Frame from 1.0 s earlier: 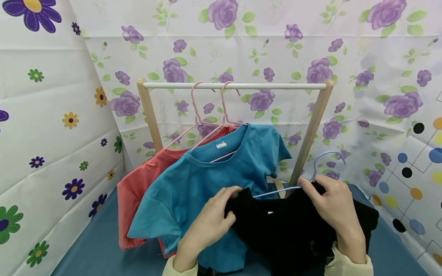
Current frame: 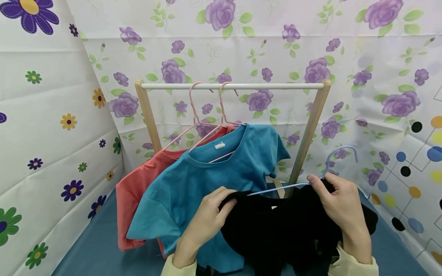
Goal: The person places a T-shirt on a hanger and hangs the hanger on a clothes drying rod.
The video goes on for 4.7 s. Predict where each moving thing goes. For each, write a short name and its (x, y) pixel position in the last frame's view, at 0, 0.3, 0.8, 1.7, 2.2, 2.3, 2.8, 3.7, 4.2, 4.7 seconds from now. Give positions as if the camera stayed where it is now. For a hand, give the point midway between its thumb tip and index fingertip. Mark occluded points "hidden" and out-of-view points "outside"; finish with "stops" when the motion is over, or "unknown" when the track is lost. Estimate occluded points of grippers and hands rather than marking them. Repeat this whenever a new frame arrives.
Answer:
black T-shirt: (291, 228) (291, 230) (286, 234) (283, 244) (278, 241) (276, 242) (272, 237) (263, 232) (259, 225) (256, 224)
light blue hanger: (323, 177) (313, 177) (305, 179) (291, 187) (281, 188) (282, 188) (271, 185) (256, 174) (250, 169) (246, 167)
left hand: (236, 196) (236, 199) (239, 202) (247, 212) (247, 209) (246, 208) (237, 203) (214, 193) (205, 190) (199, 188)
right hand: (314, 185) (305, 187) (298, 189) (286, 198) (276, 199) (274, 200) (281, 191) (292, 188) (294, 186) (294, 186)

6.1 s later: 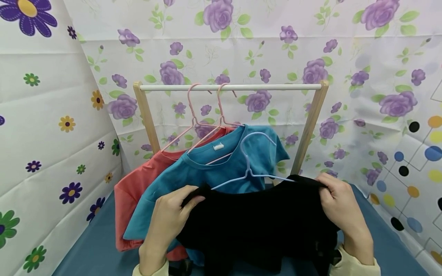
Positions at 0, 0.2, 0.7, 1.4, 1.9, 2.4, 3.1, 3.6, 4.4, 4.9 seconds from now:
black T-shirt: (257, 225) (259, 225) (259, 223) (250, 219) (239, 219) (234, 217) (223, 209) (221, 206) (222, 200) (224, 195)
light blue hanger: (249, 172) (251, 170) (256, 170) (247, 161) (236, 159) (226, 156) (204, 140) (200, 138) (203, 130) (217, 121)
left hand: (201, 194) (199, 195) (186, 194) (179, 191) (170, 190) (159, 190) (140, 190) (136, 189) (140, 181) (154, 168)
right hand: (312, 184) (315, 184) (318, 184) (306, 179) (304, 176) (303, 167) (294, 163) stops

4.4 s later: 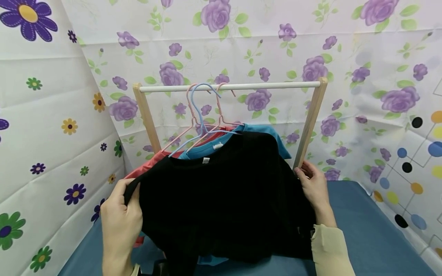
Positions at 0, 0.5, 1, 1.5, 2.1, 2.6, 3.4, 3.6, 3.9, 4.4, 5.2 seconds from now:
black T-shirt: (222, 199) (224, 194) (231, 191) (240, 190) (247, 193) (247, 197) (242, 198) (240, 198) (238, 198) (234, 199) (234, 199)
light blue hanger: (203, 130) (216, 120) (226, 113) (239, 109) (247, 115) (248, 121) (245, 121) stops
left hand: (141, 182) (154, 168) (167, 157) (183, 153) (195, 157) (198, 164) (190, 170) (186, 177) (183, 185) (180, 187) (172, 189)
right hand: (292, 162) (293, 162) (294, 162) (294, 163) (294, 163) (293, 163) (293, 163) (293, 163) (293, 162) (293, 165) (291, 186)

